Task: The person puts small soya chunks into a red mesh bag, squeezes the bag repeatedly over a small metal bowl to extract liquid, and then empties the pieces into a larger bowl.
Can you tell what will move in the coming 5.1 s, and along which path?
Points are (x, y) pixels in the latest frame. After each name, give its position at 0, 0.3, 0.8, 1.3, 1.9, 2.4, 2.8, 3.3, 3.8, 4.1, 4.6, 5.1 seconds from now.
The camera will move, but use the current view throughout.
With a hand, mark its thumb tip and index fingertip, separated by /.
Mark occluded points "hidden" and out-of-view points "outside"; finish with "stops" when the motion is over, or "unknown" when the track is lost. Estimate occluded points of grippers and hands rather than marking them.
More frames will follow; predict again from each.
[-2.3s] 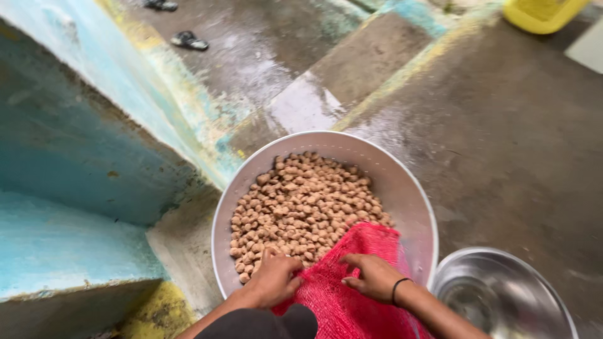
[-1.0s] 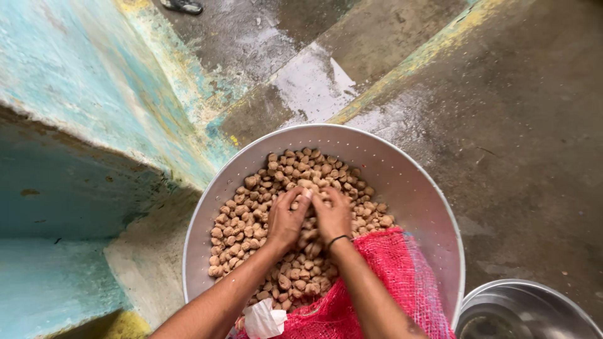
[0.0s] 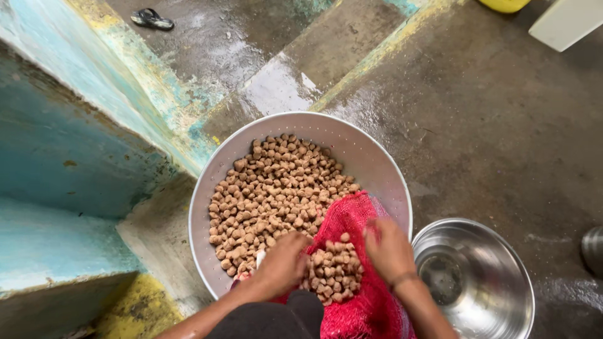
red mesh bag: (356, 273) (354, 269) (352, 287) (374, 293) (396, 298) (383, 311) (381, 319) outside (366, 331) (375, 303) (362, 279) (347, 280)
left hand: (305, 264)/(307, 250) (289, 271)/(284, 263) (305, 244)/(308, 237) (312, 229)/(315, 227) (375, 282)/(390, 244) (345, 287)/(365, 260) (366, 301)/(373, 275) (351, 334)/(358, 310) (382, 296)/(386, 270) (359, 259)/(365, 248) (380, 225)/(385, 218) (337, 260)/(345, 254)
right hand: (367, 235)/(371, 226) (361, 217)/(364, 213) (352, 277)/(352, 252) (375, 297)/(367, 283) (378, 245)/(370, 239) (385, 309)/(386, 287) (355, 319)/(356, 275) outside outside/(354, 317) (453, 247)/(448, 224) (385, 268)/(408, 240) (302, 304)/(303, 272)

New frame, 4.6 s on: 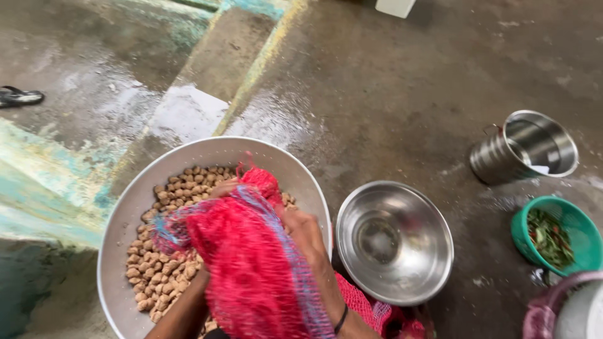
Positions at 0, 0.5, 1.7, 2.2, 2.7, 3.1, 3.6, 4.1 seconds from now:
red mesh bag: (259, 264) (247, 271) (289, 252) outside outside (444, 317) (515, 309) outside
left hand: (263, 209)/(271, 201) (238, 257)/(248, 249) (275, 240)/(285, 233) (529, 338)/(525, 321) (568, 283)/(556, 259) (555, 268)/(543, 246) (506, 202)/(503, 185) (533, 218)/(527, 201)
right hand: (267, 244)/(282, 211) (197, 312)/(186, 282) (390, 275)/(326, 200) outside (505, 266)/(505, 243) (463, 251)/(471, 223) outside outside

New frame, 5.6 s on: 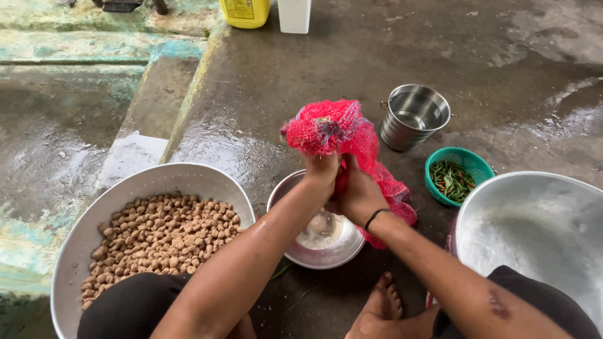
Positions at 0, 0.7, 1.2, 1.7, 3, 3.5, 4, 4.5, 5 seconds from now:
red mesh bag: (344, 146) (339, 144) (336, 130) (320, 136) (321, 135) (346, 133) (310, 137) (324, 139) (322, 131)
handful of soya chunks: hidden (335, 199) hidden hidden (327, 186) (333, 194) (324, 177) (343, 186) (345, 179)
left hand: (332, 142)/(333, 144) (337, 133)/(339, 148) (336, 131)/(337, 139) (316, 124)/(323, 133) (312, 118)/(318, 138) (350, 145)/(351, 130) (316, 125)/(319, 132) (331, 142)/(339, 156) (348, 149)/(350, 151)
right hand: (325, 202)/(340, 156) (327, 198)/(318, 177) (314, 186)/(328, 158) (310, 178)/(324, 164) (332, 178)/(306, 164) (317, 188)/(319, 171) (306, 184)/(327, 155) (350, 150)/(318, 155) (352, 144)/(335, 143)

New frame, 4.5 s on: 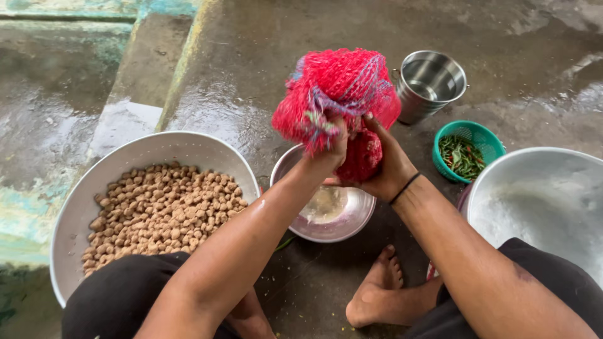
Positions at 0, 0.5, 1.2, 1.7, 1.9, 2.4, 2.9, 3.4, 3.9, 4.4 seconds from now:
red mesh bag: (341, 104) (337, 96) (326, 97) (346, 96) (348, 108) (312, 113) (316, 118) (342, 113) (353, 105) (332, 94)
handful of soya chunks: (359, 156) (360, 148) (362, 138) (355, 147) (348, 157) (331, 156) (315, 155) (350, 160) (361, 155) (344, 140)
thin green stem: (285, 244) (285, 244) (285, 244) (285, 244) (285, 244) (351, 203) (402, 172) (471, 141) stops
left hand: (346, 108)/(354, 124) (361, 118)/(363, 120) (349, 104)/(360, 106) (352, 112)/(353, 109) (347, 133)/(349, 119) (310, 147)/(311, 138) (311, 121)/(308, 114) (328, 100)/(333, 110) (334, 102)/(342, 115) (331, 86)/(334, 100)
right hand: (372, 116)/(336, 120) (371, 110)/(352, 108) (369, 108)/(358, 114) (367, 124)/(342, 124) (298, 219)/(300, 220) (277, 240)/(277, 235) (387, 202)/(390, 204) (380, 171)/(367, 178) (359, 181)/(343, 142) (336, 165)/(347, 107)

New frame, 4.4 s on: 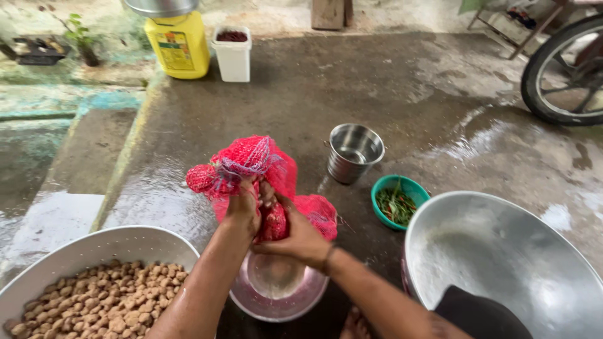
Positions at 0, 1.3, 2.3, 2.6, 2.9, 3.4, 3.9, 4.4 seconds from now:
red mesh bag: (256, 184) (242, 180) (243, 188) (261, 174) (274, 184) (244, 194) (244, 185) (269, 179)
handful of soya chunks: (272, 222) hidden (261, 237) (285, 234) (286, 229) (287, 223) (282, 227) (289, 235)
left hand: (258, 174)/(263, 186) (262, 172)/(269, 181) (232, 167)/(239, 187) (253, 160)/(265, 184) (273, 186)/(280, 202) (255, 181)/(263, 191) (243, 163)/(254, 181) (284, 184)/(286, 198)
right hand: (261, 250)/(267, 196) (264, 219)/(275, 197) (279, 235)/(266, 213) (281, 241)/(256, 226) (271, 246)/(275, 197) (264, 245)/(284, 209) (291, 209)/(267, 201) (279, 242)/(271, 221)

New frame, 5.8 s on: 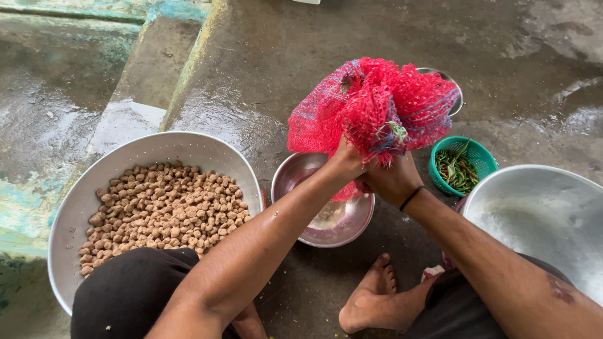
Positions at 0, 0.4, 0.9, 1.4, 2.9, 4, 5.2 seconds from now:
red mesh bag: (369, 113) (343, 104) (351, 113) (346, 112) (341, 96) (314, 116) (338, 101)
left hand: (381, 154)/(378, 128) (348, 120)/(361, 125) (372, 139)/(375, 142) (374, 134)/(374, 138) (348, 86)/(349, 113) (342, 103)/(346, 119) (342, 81)/(337, 105)
right hand: (354, 171)/(360, 171) (387, 121)/(363, 127) (388, 111)/(362, 110) (396, 113)/(366, 115) (355, 171)/(345, 131) (348, 156)/(367, 139) (389, 145)/(357, 131)

